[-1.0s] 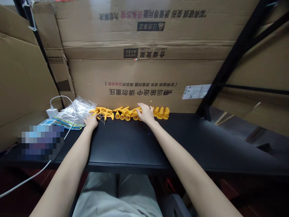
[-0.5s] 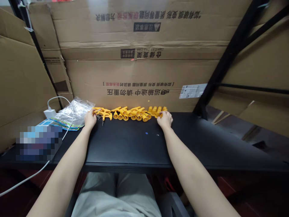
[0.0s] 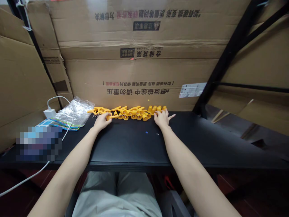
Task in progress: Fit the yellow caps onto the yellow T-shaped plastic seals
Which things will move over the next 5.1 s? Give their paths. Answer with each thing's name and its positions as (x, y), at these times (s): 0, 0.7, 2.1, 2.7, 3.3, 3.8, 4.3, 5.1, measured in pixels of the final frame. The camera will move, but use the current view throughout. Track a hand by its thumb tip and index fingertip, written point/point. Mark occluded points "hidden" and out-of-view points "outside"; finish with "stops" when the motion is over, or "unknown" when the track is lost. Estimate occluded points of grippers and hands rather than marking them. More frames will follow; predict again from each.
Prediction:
yellow plastic cap: (159, 110) (131, 115) (126, 116) stops
right hand: (155, 113)/(155, 113) (134, 116)/(129, 115) (128, 112)/(127, 118) (128, 111)/(128, 118) (127, 112)/(129, 119) (127, 117)/(126, 113) (126, 112)/(129, 119) (126, 116)/(126, 117)

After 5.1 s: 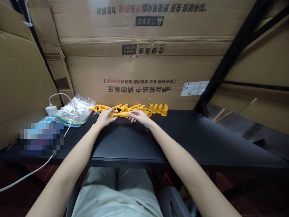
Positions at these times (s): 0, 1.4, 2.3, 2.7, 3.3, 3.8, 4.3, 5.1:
yellow T-shaped piece with metal spiral: hidden hidden (100, 112) (101, 110) (106, 113) (108, 114) stops
yellow plastic cap: hidden hidden hidden hidden (165, 109) (169, 105) (131, 106) (127, 111)
left hand: (116, 117)/(115, 113) (96, 118)/(98, 111) (101, 117)/(106, 116) (104, 109)/(103, 109) (109, 114)/(107, 113) (111, 116)/(109, 114) (110, 117)/(109, 113) (109, 117)/(108, 114)
right hand: (127, 113)/(127, 115) (132, 111)/(131, 101) (132, 112)/(129, 105) (138, 107)/(135, 103) (158, 113)/(159, 110) (161, 109)/(164, 106) (134, 110)/(131, 105) (131, 113)/(126, 108)

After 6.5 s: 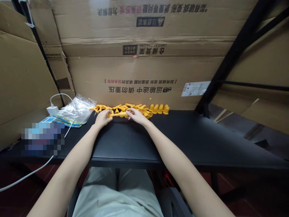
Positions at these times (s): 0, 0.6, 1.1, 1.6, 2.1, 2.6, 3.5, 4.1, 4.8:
yellow T-shaped piece with metal spiral: (111, 115) (111, 114) (111, 114) (111, 114) (112, 115) (112, 115) (112, 115) (112, 114) (130, 97)
yellow plastic cap: (124, 114) (125, 114) (124, 114) (124, 114) (124, 113) (124, 114) (124, 114) (123, 114) (138, 103)
right hand: (125, 112)/(125, 111) (125, 109)/(128, 116) (124, 115)/(126, 113) (124, 109)/(127, 117) (125, 116)/(125, 110) (125, 112)/(126, 115) (124, 114)/(126, 113) (124, 111)/(126, 116) (135, 105)/(138, 101)

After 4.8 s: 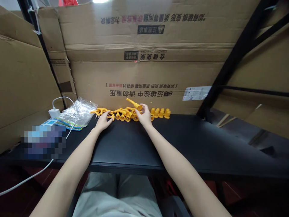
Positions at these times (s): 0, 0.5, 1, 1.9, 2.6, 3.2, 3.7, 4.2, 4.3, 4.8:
yellow T-shaped piece with metal spiral: (131, 101) (128, 109) hidden hidden hidden hidden hidden hidden hidden hidden
yellow T-shaped piece with metal spiral: (112, 117) (112, 116) (110, 120) (110, 120) (110, 120) (110, 120) (109, 123) (116, 125) (118, 122) (118, 117)
left hand: (112, 119)/(111, 112) (113, 120)/(113, 116) (98, 117)/(100, 112) (103, 120)/(104, 118) (99, 115)/(100, 115) (105, 113)/(106, 112) (109, 110)/(110, 111) (119, 115)/(120, 114) (120, 116)/(121, 113) (118, 119)/(120, 114)
right hand: (136, 109)/(139, 105) (132, 114)/(128, 107) (132, 116)/(130, 106) (131, 118)/(128, 110) (131, 119)/(127, 111) (114, 128)/(111, 125) (108, 131)/(105, 128) (116, 121)/(115, 119) (118, 120)/(117, 120) (120, 117)/(120, 116)

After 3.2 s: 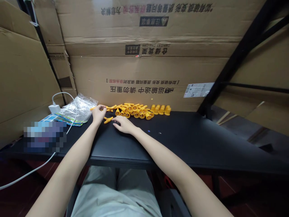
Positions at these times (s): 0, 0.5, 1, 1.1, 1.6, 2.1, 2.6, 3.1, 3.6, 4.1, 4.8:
yellow T-shaped piece with metal spiral: (108, 120) (109, 118) (116, 120) (118, 117) (118, 113) (108, 110) (111, 111) (110, 112) (111, 113) (109, 113) (113, 113)
yellow plastic cap: hidden hidden hidden hidden hidden hidden (158, 109) (155, 101) (128, 111) (129, 111) (125, 113)
left hand: (105, 109)/(106, 108) (109, 106)/(110, 107) (119, 111)/(120, 110) (120, 112)/(121, 109) (118, 115)/(121, 110) (109, 112)/(108, 109) (112, 114)/(111, 111) (111, 114)/(111, 111) (111, 115)/(111, 111) (109, 115)/(109, 112) (112, 115)/(113, 112)
right hand: (114, 124)/(111, 121) (108, 127)/(105, 123) (116, 117)/(115, 116) (118, 116)/(117, 116) (120, 113)/(120, 112) (153, 109)/(151, 107) (154, 111)/(153, 111) (151, 103)/(154, 101) (130, 114)/(128, 107) (131, 114)/(129, 108) (127, 116)/(126, 111)

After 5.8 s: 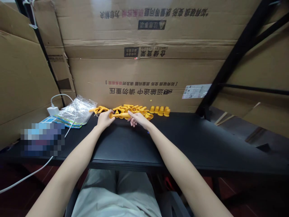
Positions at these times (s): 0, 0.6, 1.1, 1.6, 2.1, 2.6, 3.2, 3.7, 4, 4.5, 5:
yellow T-shaped piece with metal spiral: (113, 115) (113, 115) (113, 115) (115, 115) (114, 115) (113, 115) (117, 107) (128, 100) (118, 102) (117, 107) hidden
yellow plastic cap: (126, 115) (126, 115) (126, 115) (126, 116) (126, 115) (125, 115) (128, 108) (135, 107) (125, 108) hidden hidden
left hand: (113, 117)/(114, 113) (113, 117)/(114, 113) (113, 117)/(113, 112) (116, 118)/(114, 114) (116, 118)/(114, 114) (113, 117)/(113, 114) (112, 114)/(111, 104) (110, 116)/(111, 115) (110, 117)/(110, 117) (103, 118)/(104, 118) (104, 120)/(107, 119)
right hand: (127, 110)/(128, 121) (127, 110)/(129, 118) (126, 112)/(127, 118) (127, 111)/(127, 119) (126, 117)/(126, 113) (126, 118)/(127, 114) (129, 113)/(130, 107) (136, 109)/(133, 103) (125, 108)/(121, 104) (120, 116)/(115, 109) (128, 109)/(124, 102)

